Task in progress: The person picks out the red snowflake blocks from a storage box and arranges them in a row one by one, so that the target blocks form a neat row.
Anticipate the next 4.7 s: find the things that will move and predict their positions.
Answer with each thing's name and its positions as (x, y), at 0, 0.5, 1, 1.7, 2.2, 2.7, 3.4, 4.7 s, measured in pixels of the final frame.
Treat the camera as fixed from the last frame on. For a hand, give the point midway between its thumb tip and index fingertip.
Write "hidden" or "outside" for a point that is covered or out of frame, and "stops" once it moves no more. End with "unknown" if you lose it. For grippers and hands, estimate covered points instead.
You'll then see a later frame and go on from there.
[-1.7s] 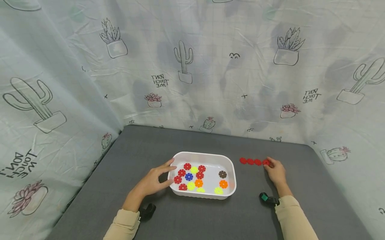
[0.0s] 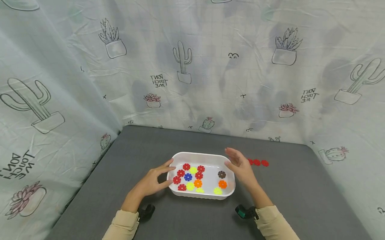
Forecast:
red snowflake block: (199, 176) (199, 176) (199, 176) (200, 174) (200, 175) (200, 175) (202, 174) (219, 161)
right hand: (225, 157) (200, 158) (197, 168) (196, 175) (195, 179) (194, 179) (196, 176) (218, 161)

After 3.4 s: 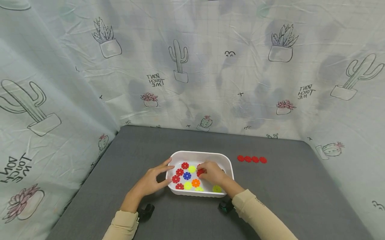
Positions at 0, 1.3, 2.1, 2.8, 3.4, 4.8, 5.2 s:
red snowflake block: (200, 173) (217, 159) (255, 152) (272, 159) (272, 160) stops
right hand: (195, 175) (216, 160) (255, 153) (273, 160) (273, 160) (276, 159) (267, 156)

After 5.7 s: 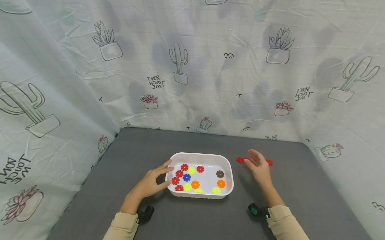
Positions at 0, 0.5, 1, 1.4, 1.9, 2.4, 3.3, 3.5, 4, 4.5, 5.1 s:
red snowflake block: (200, 169) (200, 169) (200, 169) (200, 169) (200, 169) (201, 171) (202, 170) (202, 170) (202, 168) (202, 163) (216, 157)
right hand: (246, 156) (221, 155) (201, 159) (199, 164) (198, 168) (198, 171) (197, 173) (197, 173) (197, 170) (200, 164) (215, 158)

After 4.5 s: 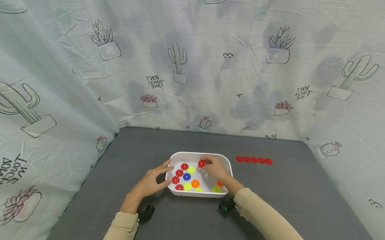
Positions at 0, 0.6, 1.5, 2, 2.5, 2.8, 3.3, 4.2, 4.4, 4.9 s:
red snowflake block: (202, 163) (216, 158) (243, 164) (242, 167) stops
right hand: (199, 164) (214, 158) (242, 164) (241, 167) (241, 166) (241, 163) (230, 158) (185, 166) (180, 171) (174, 183)

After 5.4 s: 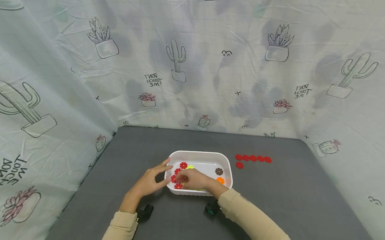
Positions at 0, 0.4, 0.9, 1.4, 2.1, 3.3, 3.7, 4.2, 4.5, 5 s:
red snowflake block: (178, 186) (178, 186) (178, 185) (176, 186) (176, 185) (194, 165) (212, 159) (238, 156) (246, 158) (250, 160)
right hand: (175, 187) (174, 189) (173, 189) (172, 189) (172, 188) (192, 166) (210, 160) (237, 156) (246, 158) (249, 161)

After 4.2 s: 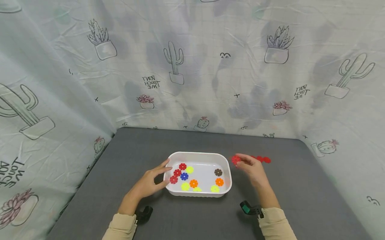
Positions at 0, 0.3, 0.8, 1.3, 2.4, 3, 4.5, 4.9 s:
red snowflake block: (236, 160) (244, 161) (248, 164) (248, 166) stops
right hand: (236, 160) (244, 161) (248, 164) (248, 165) (247, 160) (220, 159) (171, 180) (170, 183)

